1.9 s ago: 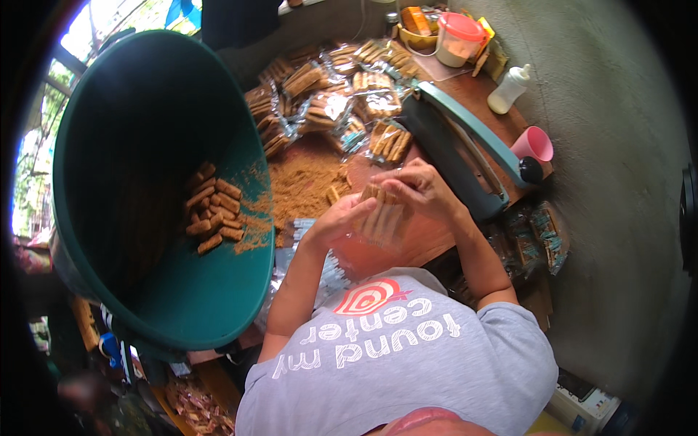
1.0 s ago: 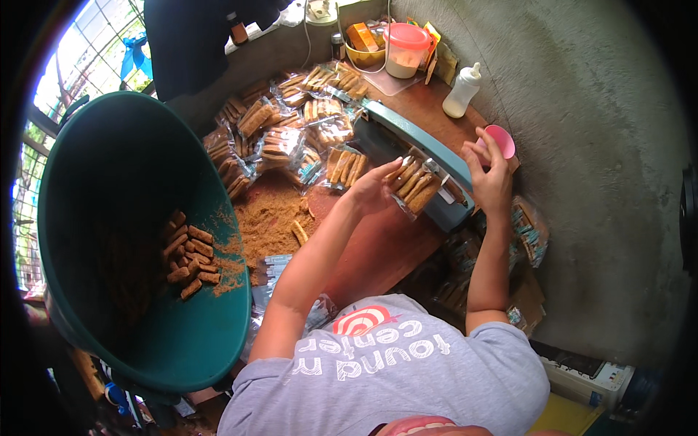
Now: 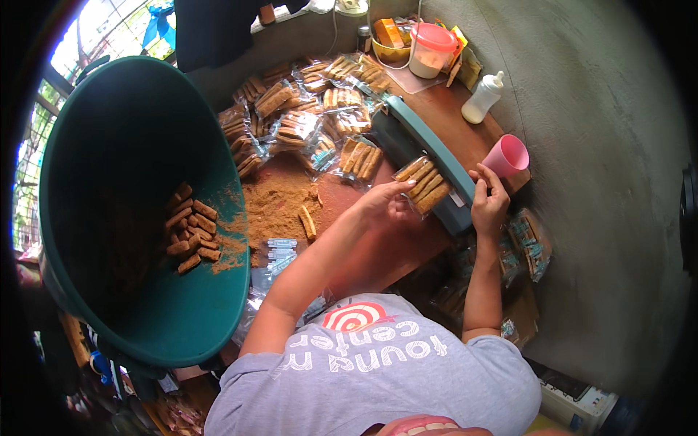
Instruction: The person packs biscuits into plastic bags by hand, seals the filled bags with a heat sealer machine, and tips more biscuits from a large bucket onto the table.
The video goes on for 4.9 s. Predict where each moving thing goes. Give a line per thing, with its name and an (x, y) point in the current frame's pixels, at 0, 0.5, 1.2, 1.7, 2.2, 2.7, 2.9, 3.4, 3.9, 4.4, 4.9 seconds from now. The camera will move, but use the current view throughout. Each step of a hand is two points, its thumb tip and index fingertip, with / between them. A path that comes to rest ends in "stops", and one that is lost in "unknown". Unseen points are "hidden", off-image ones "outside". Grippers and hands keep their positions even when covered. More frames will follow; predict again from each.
clear bag filled with biscuits: (422, 184) (395, 186) hidden hidden hidden hidden hidden hidden hidden hidden hidden
teal heat sealer arm with black knob: (434, 148) (443, 136) stops
clear plastic bag with blue print: hidden hidden hidden (295, 279) (305, 277) (317, 275) (318, 278) (302, 273) (298, 287) (306, 289) (311, 289)
single biscuit stick: (308, 222) (308, 222) (308, 222) (308, 222) (308, 222) (308, 222) (308, 222) (273, 218) hidden hidden hidden
left hand: (413, 183)/(419, 185) (380, 202)/(390, 182) (274, 255)/(269, 238) (282, 264)/(273, 247) (293, 260)/(294, 261) (294, 261)/(303, 269) (297, 263)/(302, 284) (284, 280)/(278, 274) (282, 297)/(286, 288) (299, 293)/(302, 286) (303, 294)/(310, 286)
right hand: (483, 182)/(481, 166) (427, 182)/(439, 150) (312, 213)/(306, 200) (297, 269)/(295, 252) (307, 256)/(310, 253) (311, 247)/(316, 258) (310, 257)/(317, 260) (277, 222)/(278, 211) (204, 227)/(205, 206) (223, 243)/(217, 214) (214, 247)/(211, 212)

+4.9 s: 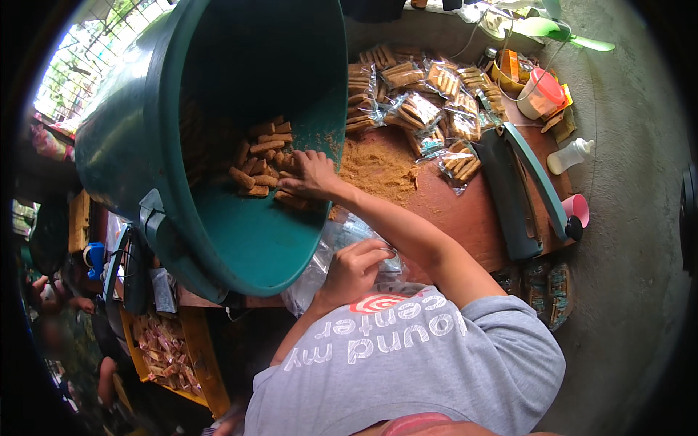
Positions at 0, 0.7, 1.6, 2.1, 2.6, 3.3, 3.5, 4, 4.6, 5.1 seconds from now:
clear plastic bag with blue print: (387, 259) (389, 258) (396, 258) (394, 251) (395, 192) (409, 161) (407, 153) (402, 154) (421, 179) (420, 191)
handful of biscuit sticks: (292, 180) (300, 182) (315, 186) (329, 185) (430, 171) (427, 168) (427, 165) (434, 167) (428, 180) (424, 194)
left hand: (377, 262)/(388, 256) (380, 261)/(391, 254) (385, 257)/(400, 254) (385, 253)/(398, 249) (373, 196)/(395, 177) (412, 173)/(420, 150) (416, 174)/(429, 151) (422, 181)/(437, 151) (419, 175)/(421, 149) (421, 178)/(417, 156)
right hand: (286, 184)/(296, 150) (306, 198)/(300, 161) (321, 198)/(313, 175) (337, 204)/(331, 171) (439, 171)/(423, 152) (437, 180)/(439, 146) (439, 177)/(442, 145) (424, 180)/(431, 139) (432, 188)/(425, 169) (435, 177)/(434, 170)

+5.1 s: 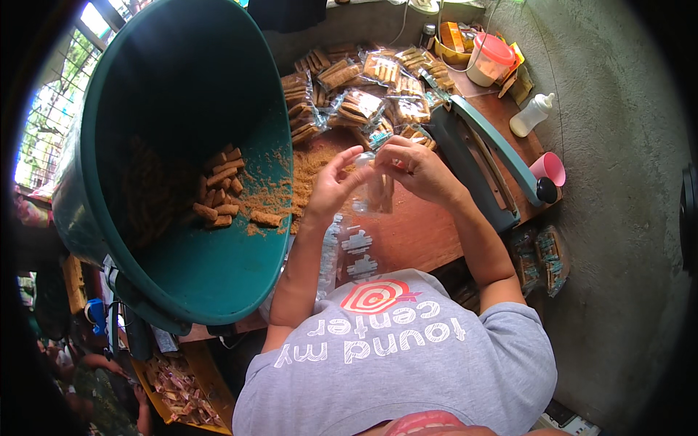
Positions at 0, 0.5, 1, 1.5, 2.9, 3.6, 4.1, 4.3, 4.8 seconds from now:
clear plastic bag with blue print: (372, 187) (375, 188) (378, 197) (374, 193) (374, 195) (378, 197) (394, 199) (398, 182) (460, 182)
handful of biscuit sticks: (376, 190) (376, 188) (378, 196) (373, 193) (373, 194) (378, 200) (393, 201) (397, 182) (453, 183)
left hand: (370, 174)/(364, 153) (378, 210)/(381, 190) (380, 216)/(383, 199) (376, 213)/(379, 197) (368, 196)/(374, 187) (374, 198)/(378, 180) (341, 161)/(386, 169) (361, 171)/(400, 168) (449, 186)/(457, 172)
right hand: (382, 170)/(380, 164) (386, 158)/(387, 156) (386, 188)/(378, 177) (385, 189)/(372, 176) (385, 187)/(387, 182) (388, 176)/(391, 173) (406, 170)/(386, 164) (414, 162)/(399, 151) (539, 171)/(550, 157)

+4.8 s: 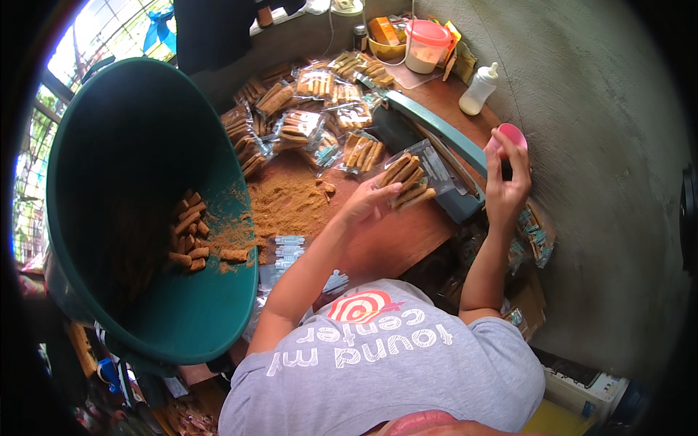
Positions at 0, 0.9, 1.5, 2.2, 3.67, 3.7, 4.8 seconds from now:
clear plastic bag with blue print: (412, 179) (422, 168) (423, 168) (361, 230) hidden hidden hidden
handful of biscuit sticks: (405, 181) (422, 169) (423, 169) (361, 230) hidden hidden hidden
clear plastic bag with blue print: hidden hidden hidden hidden (326, 257) (325, 257) (335, 272)
left hand: (400, 186)/(409, 168) (415, 167)/(421, 166) (416, 171)/(419, 169) (332, 179)/(324, 161) (316, 231)/(316, 227) (316, 231)/(316, 229) (321, 267)/(324, 263)
right hand: (488, 148)/(498, 130) (483, 170)/(478, 157) (483, 168)/(479, 157) (367, 234)/(359, 214) (326, 232)/(322, 220) (326, 233)/(322, 221) (218, 265)/(212, 250)

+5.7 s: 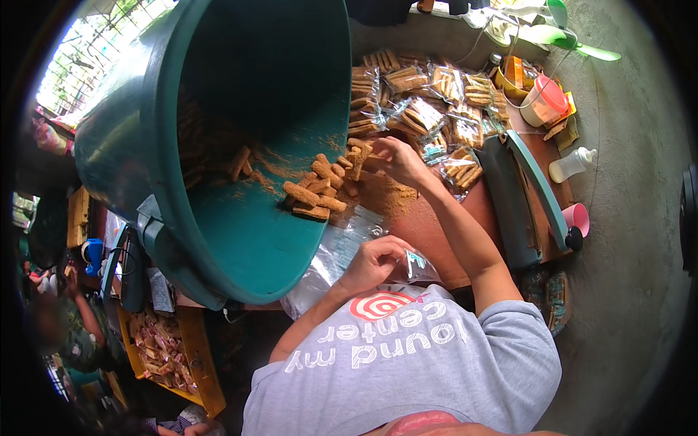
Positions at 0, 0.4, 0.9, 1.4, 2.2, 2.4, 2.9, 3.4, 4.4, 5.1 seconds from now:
clear plastic bag with blue print: (414, 266) (411, 253) (413, 258) (409, 258) (408, 258) (407, 258) (402, 245) (391, 183) (410, 152) (424, 175)
handful of biscuit sticks: hidden (363, 177) (357, 171) (358, 172) (368, 174) (366, 164) (380, 162) (433, 182) (442, 179) (425, 184)
left hand: (395, 261)/(402, 262) (393, 254)/(409, 245) (395, 256)/(408, 250) (393, 257)/(406, 251) (393, 260)/(407, 253) (393, 260)/(407, 253) (387, 246)/(399, 240) (368, 196)/(384, 171) (419, 191)/(437, 165) (423, 188)/(425, 155)
right hand: (376, 162)/(372, 150) (364, 190)/(361, 164) (359, 190)/(367, 150) (362, 186)/(370, 163) (374, 193)/(383, 165) (369, 180)/(374, 150) (373, 178)/(379, 157) (435, 179)/(422, 167) (428, 188)/(433, 145) (443, 194)/(427, 179)

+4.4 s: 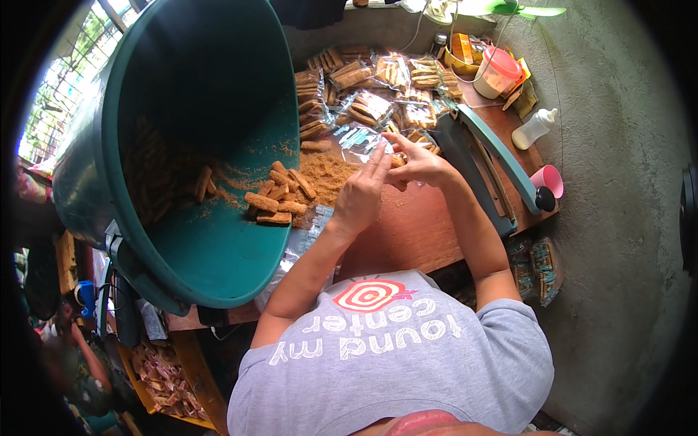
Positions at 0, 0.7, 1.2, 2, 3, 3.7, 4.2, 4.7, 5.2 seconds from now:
clear plastic bag with blue print: (360, 144) (376, 163) (378, 171) (385, 180) (387, 186) (384, 200) (381, 204) stops
handful of biscuit sticks: (397, 165) (379, 172) (380, 173) (386, 180) (382, 185) (383, 198) stops
left hand: (376, 181)/(389, 151) (377, 176)/(375, 144) (375, 176)/(375, 148) (389, 201)/(394, 186) (390, 201)/(385, 183) (388, 212)/(392, 196) (379, 213)/(386, 198) stops
right hand: (383, 176)/(384, 133) (398, 178)/(380, 167) (387, 181)/(377, 167) (391, 148)/(385, 152) (410, 190)/(397, 171) (405, 192)/(398, 179) (395, 185)/(388, 176) (396, 185)/(388, 176) (394, 189)/(393, 184)

